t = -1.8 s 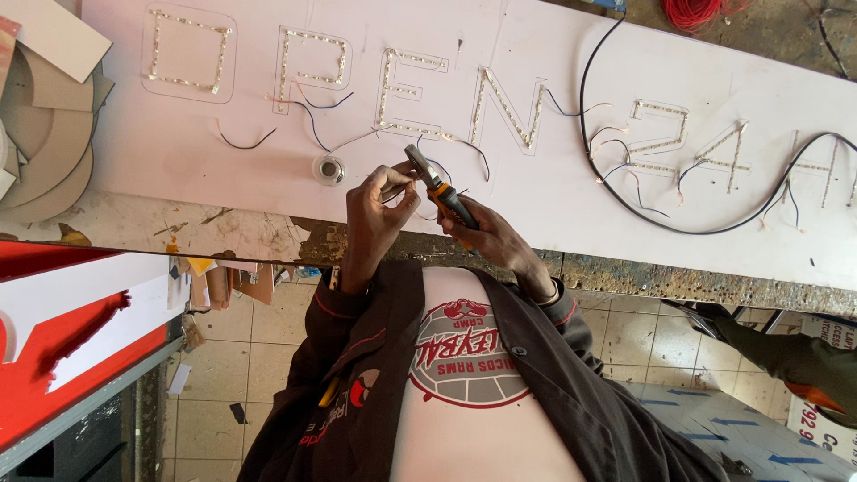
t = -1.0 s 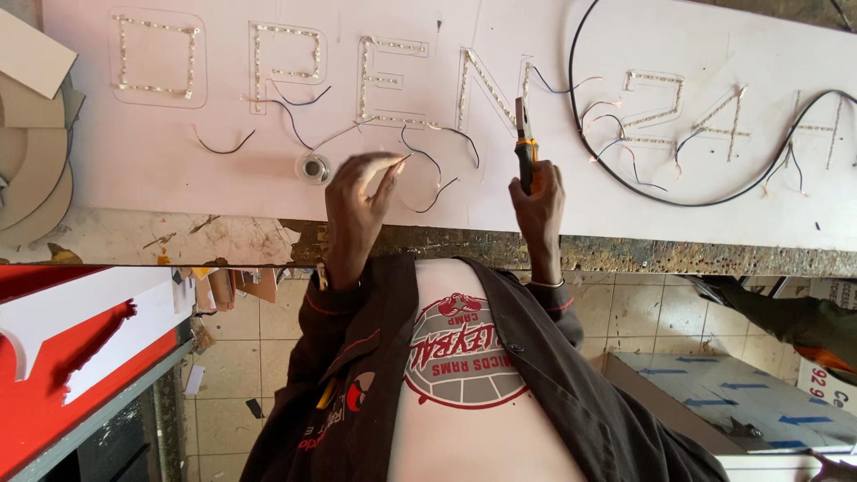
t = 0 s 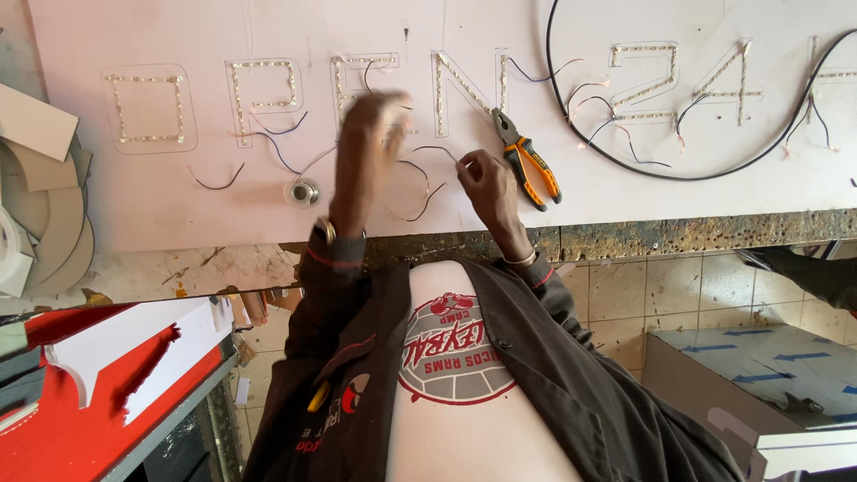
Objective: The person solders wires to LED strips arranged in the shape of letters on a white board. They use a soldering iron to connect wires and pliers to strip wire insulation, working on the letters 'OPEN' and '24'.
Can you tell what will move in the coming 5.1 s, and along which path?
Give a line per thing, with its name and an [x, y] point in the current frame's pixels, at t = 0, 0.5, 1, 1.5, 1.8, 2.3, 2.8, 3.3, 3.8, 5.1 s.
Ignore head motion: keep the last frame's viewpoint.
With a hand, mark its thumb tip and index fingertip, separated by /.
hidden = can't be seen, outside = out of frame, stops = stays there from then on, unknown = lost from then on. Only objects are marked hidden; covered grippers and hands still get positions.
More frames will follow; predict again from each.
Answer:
orange and black pliers: [520, 151] [520, 151] [520, 151] [522, 151] [465, 152] [384, 181] [396, 172] [418, 171] [404, 163] [486, 175]
short black wire: [443, 150] [410, 191] [405, 168] hidden hidden hidden hidden [359, 169] stops
short blue wire: [415, 166] [415, 166] hidden hidden hidden [365, 153] [375, 156] [388, 228] [393, 185] [405, 173]
left hand: [406, 120]/[405, 98] [401, 194]/[406, 189] [403, 151]/[404, 143] [362, 144]/[372, 141] [386, 151]/[394, 144] [361, 160]/[361, 151] [373, 160]/[371, 150] [392, 175]/[403, 183] [380, 177]/[395, 184] [405, 178]/[421, 179]
right hand: [457, 167]/[462, 169] [419, 194]/[418, 186] [416, 173]/[426, 168] [516, 179]/[527, 182] [442, 189]/[441, 180] [390, 216]/[379, 203] [396, 209]/[404, 206] [415, 172]/[421, 159] [397, 158]/[412, 144] [476, 175]/[485, 166]

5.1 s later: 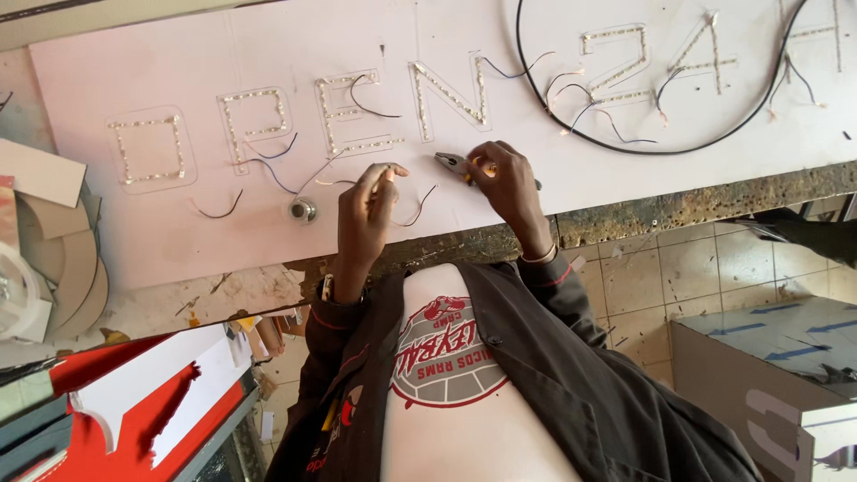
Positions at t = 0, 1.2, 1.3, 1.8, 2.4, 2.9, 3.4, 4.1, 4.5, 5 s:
short blue wire: [390, 175] [420, 192] [421, 193] [386, 202] [388, 203] [396, 202] [405, 206] [396, 163] stops
short blue wire: [623, 139] [623, 139] [623, 139] [612, 128] [401, 148] [374, 153] stops
short blue wire: [509, 76] [509, 76] [509, 76] [509, 76] [509, 76] [509, 76] [509, 76] [480, 139] [420, 169] [421, 179]
left hand: [388, 177]/[404, 177] [415, 195]/[416, 192] [419, 198]/[416, 196] [415, 198]/[400, 200] [404, 201]/[393, 201] [409, 200]/[401, 200] [418, 210]/[407, 211] [411, 162]/[400, 151] [409, 161]/[415, 157] [418, 183]/[421, 181]
right hand: [461, 171]/[468, 161] [424, 190]/[424, 190] [426, 192]/[426, 195] [612, 138]/[624, 128] [405, 156]/[406, 141] [403, 199]/[405, 195] [417, 192]/[427, 194] [448, 128]/[452, 130] [423, 168]/[428, 150] [424, 182]/[423, 174]

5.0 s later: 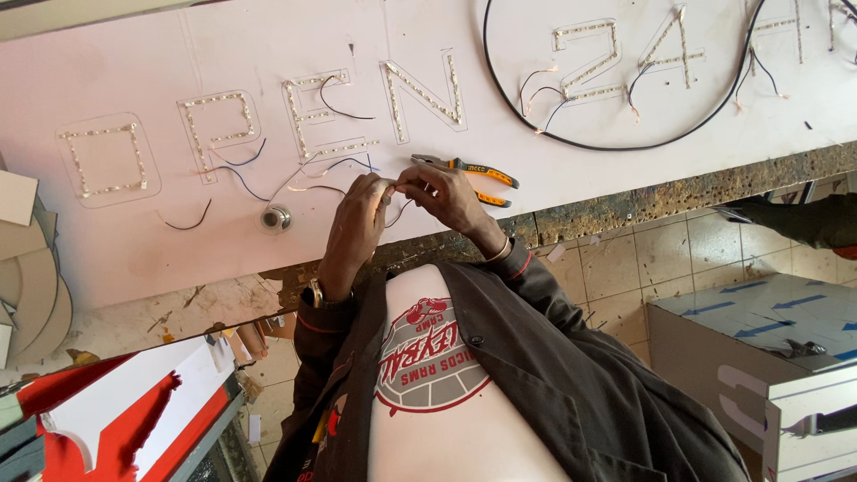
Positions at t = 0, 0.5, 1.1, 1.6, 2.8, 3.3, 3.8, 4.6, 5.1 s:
blue soldering iron: hidden hidden hidden hidden [353, 81] [345, 103] stops
short blue wire: [395, 185] [385, 208] [299, 221] [297, 264] [291, 196] [293, 186] stops
left hand: [392, 190]/[395, 187] [384, 209]/[389, 213] [318, 209]/[313, 209] [264, 225]/[265, 213] [300, 188]/[295, 188] stops
right hand: [398, 188]/[397, 180] [389, 207]/[394, 206] [451, 190]/[460, 154] outside [358, 55]/[361, 75] [338, 79]/[345, 98] stops

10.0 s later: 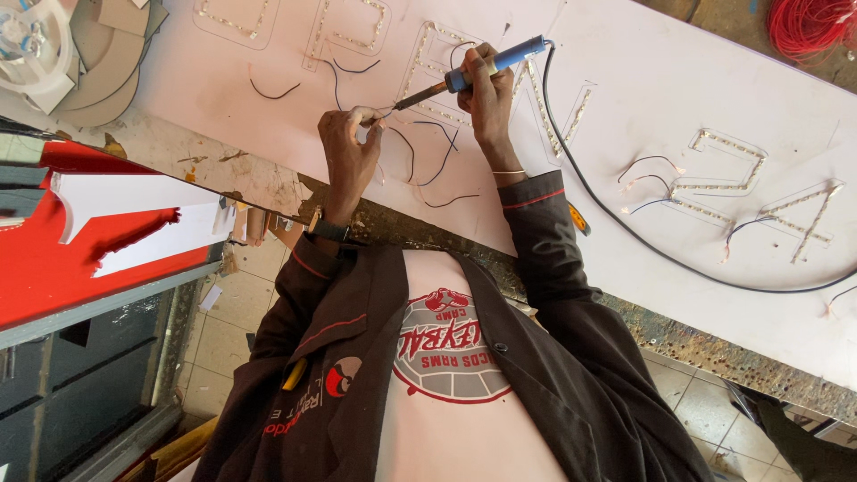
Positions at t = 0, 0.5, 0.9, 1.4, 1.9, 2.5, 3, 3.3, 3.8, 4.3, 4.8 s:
blue soldering iron: [465, 76] [461, 78] [462, 79] [463, 78] [463, 77] [463, 76] [464, 74] [473, 69] [701, 78] [647, 97] [635, 103]
short blue wire: [380, 119] [380, 120] [380, 121] [379, 121] [379, 119] [378, 118] [377, 118] [378, 118] [467, 151] [537, 149] [543, 135]
left hand: [384, 124]/[378, 123] [383, 124]/[379, 122] [380, 126]/[379, 121] [383, 125]/[380, 119] [385, 122]/[381, 115] [381, 124]/[377, 117] [384, 120]/[375, 114] [383, 119]/[376, 117] [467, 155]/[462, 150] [538, 150]/[539, 150] [538, 141]/[543, 137]
right hand: [470, 49]/[469, 74] [466, 50]/[467, 74] [467, 49]/[466, 74] [468, 49]/[467, 73] [469, 48]/[468, 73] [469, 46]/[468, 70] [472, 44]/[469, 70] [486, 39]/[478, 62] [723, 68]/[716, 90] [672, 75]/[670, 96] [655, 78]/[653, 101]

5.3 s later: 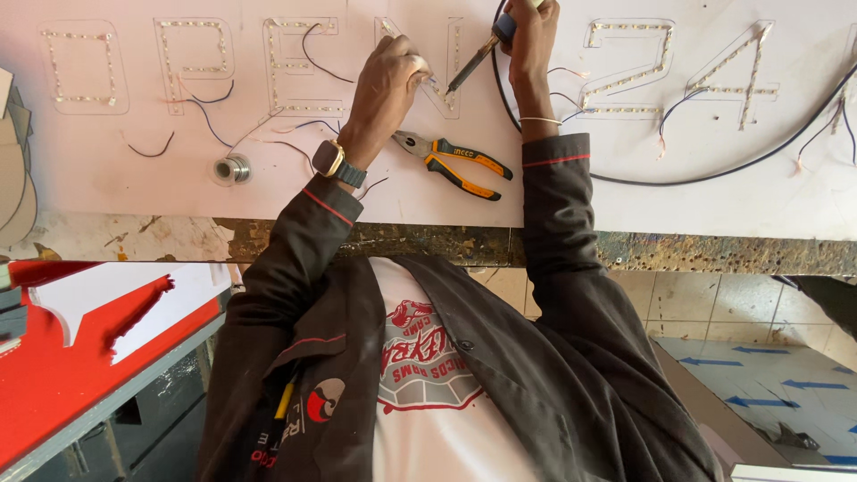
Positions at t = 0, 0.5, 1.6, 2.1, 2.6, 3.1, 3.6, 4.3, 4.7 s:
short blue wire: [431, 83] [432, 81] [432, 83] [432, 84] [432, 83] [432, 80] [411, 68] stops
short black wire: [372, 186] [372, 186] [372, 186] [372, 186] [372, 186] [372, 186] [372, 186] [381, 153] [407, 98]
left hand: [426, 73]/[428, 76] [427, 72]/[426, 71] [428, 76]/[433, 77] [427, 74]/[433, 76] [430, 74]/[432, 76] [427, 73]/[431, 74] [400, 59]/[402, 35] [391, 160]/[388, 157] [404, 96]/[406, 90]
right hand: outside/[520, 8] outside/[521, 8] outside/[508, 14] outside/[510, 13] outside/[511, 13] outside/[514, 9] outside/[505, 18] outside/[500, 8] outside/[510, 20]

